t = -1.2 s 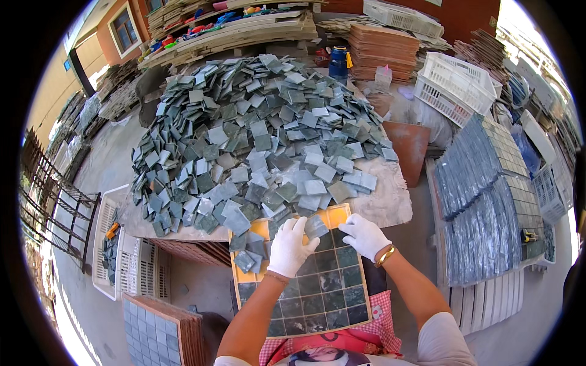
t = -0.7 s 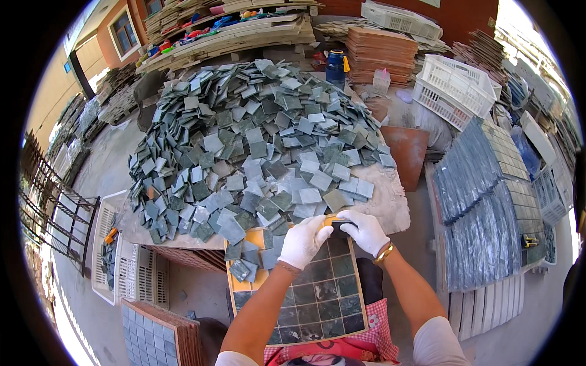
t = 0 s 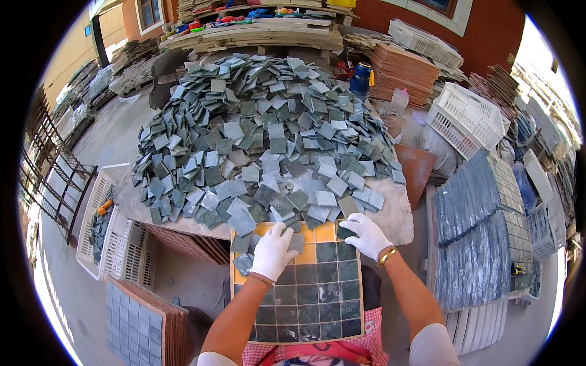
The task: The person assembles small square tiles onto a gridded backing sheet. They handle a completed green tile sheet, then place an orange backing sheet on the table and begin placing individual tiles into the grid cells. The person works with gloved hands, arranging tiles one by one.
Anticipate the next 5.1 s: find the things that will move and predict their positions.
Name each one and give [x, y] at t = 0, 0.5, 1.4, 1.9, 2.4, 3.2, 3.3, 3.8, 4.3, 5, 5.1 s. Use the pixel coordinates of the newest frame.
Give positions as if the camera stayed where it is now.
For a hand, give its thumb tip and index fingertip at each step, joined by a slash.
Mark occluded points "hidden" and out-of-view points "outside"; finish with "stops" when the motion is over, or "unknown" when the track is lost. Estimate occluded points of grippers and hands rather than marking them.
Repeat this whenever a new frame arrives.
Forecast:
grey-green square tile: [296, 243] [299, 245] [302, 245] [304, 265] [312, 254] [311, 260] [312, 261] [307, 258] [310, 257] stops
green square tile: hidden hidden hidden hidden [293, 216] [303, 223] [305, 230] [303, 233] stops
left hand: [294, 254]/[290, 229] [296, 256]/[291, 232] [301, 256]/[294, 233] [306, 276]/[299, 257] [310, 260]/[303, 253] [311, 272]/[310, 260] [311, 272]/[309, 259] [308, 269]/[305, 264] [305, 271]/[307, 266] [285, 284]/[283, 277] [284, 284]/[282, 277]
right hand: [348, 240]/[342, 227] [352, 242]/[344, 232] [333, 236]/[331, 214] [319, 236]/[317, 217] [306, 219]/[300, 204] [314, 225]/[314, 218] [318, 238]/[317, 229] [314, 242]/[307, 232] [313, 238]/[308, 231] [311, 267]/[311, 244] [312, 264]/[311, 241]

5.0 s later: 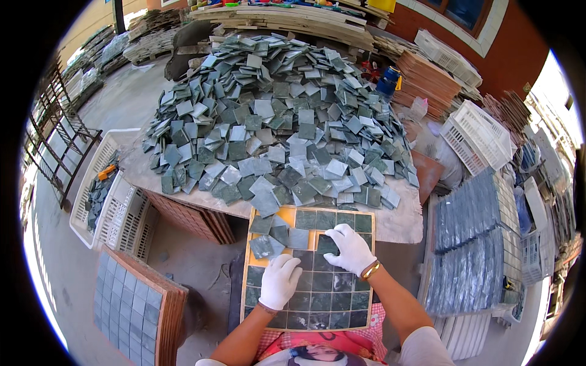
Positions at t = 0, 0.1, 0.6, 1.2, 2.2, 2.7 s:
left hand: [299, 269]/[298, 262] [299, 269]/[298, 262] [297, 271]/[297, 266] [278, 261]/[269, 239] [274, 267]/[263, 246] [276, 263]/[254, 240]
right hand: [326, 255]/[328, 232] [327, 252]/[329, 229] [326, 249]/[327, 238] [307, 236]/[309, 220] [312, 252]/[310, 238] [303, 226]/[312, 210]

